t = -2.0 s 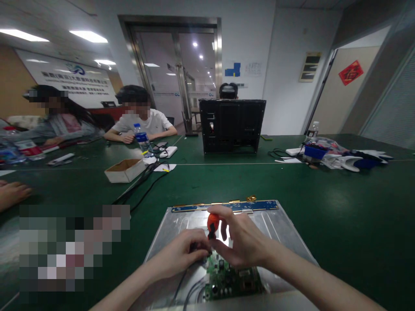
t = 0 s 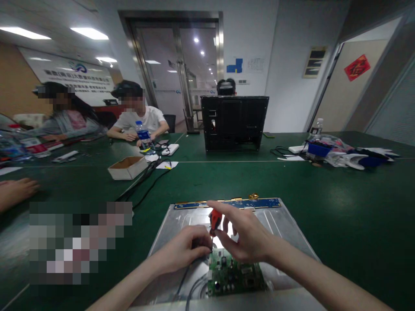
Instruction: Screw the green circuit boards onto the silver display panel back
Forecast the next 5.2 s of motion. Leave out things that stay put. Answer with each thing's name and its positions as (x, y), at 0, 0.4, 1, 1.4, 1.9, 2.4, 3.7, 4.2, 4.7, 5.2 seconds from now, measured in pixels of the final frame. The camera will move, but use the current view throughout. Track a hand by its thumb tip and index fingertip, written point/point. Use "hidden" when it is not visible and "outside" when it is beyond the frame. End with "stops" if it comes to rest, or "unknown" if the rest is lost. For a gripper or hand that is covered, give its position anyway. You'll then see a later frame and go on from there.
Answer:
right hand: (220, 235)/(207, 207) (218, 232)/(209, 209) (218, 230)/(208, 208) (217, 232)/(211, 209) (217, 231)/(214, 208) (218, 230)/(211, 208) (214, 232)/(212, 220) (215, 231)/(215, 222) (217, 235)/(215, 225) (216, 237)/(214, 226)

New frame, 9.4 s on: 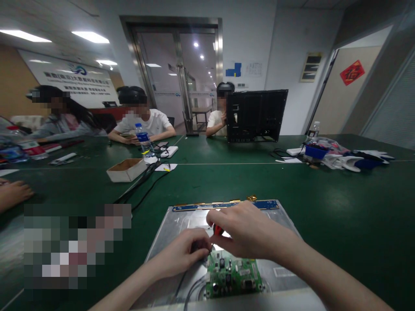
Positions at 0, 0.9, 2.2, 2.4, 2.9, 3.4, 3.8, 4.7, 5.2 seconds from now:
right hand: (213, 236)/(215, 230) (216, 239)/(215, 230) (218, 243)/(215, 233) (220, 238)/(213, 231) (215, 239)/(214, 231) (212, 235)/(215, 231) (219, 238)/(213, 232) (214, 234)/(213, 229) (206, 232)/(216, 229)

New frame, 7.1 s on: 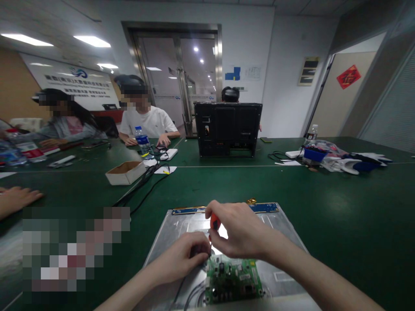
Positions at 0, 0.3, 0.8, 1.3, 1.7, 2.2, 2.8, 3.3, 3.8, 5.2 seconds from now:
right hand: (212, 233)/(207, 220) (204, 231)/(214, 229) (204, 235)/(211, 227) (214, 234)/(209, 223) (209, 232)/(210, 226) (205, 233)/(211, 226) (205, 233)/(211, 227) (205, 235)/(208, 223) (206, 237)/(209, 228) (212, 233)/(210, 227)

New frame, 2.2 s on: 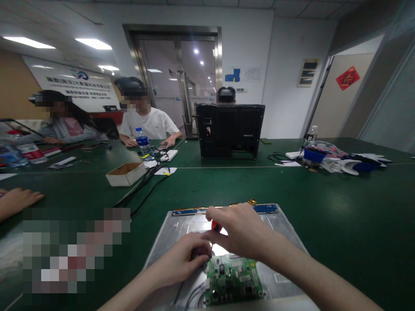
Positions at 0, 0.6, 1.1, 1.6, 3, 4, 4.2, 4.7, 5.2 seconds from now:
right hand: (205, 234)/(211, 227) (205, 235)/(212, 229) (205, 236)/(208, 224) (206, 238)/(209, 229) (212, 234)/(211, 229) (207, 235)/(208, 227) (213, 237)/(206, 223) (212, 238)/(208, 225) (205, 238)/(208, 227)

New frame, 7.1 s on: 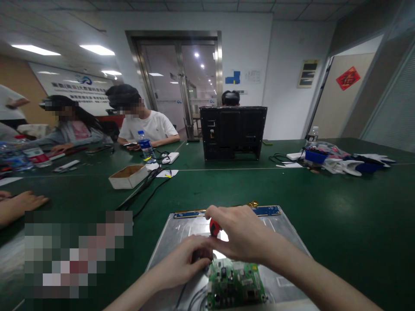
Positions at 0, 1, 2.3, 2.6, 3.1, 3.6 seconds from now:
right hand: (207, 239)/(209, 225) (215, 234)/(208, 223) (214, 236)/(211, 227) (205, 238)/(214, 233) (214, 232)/(211, 225) (208, 235)/(212, 227)

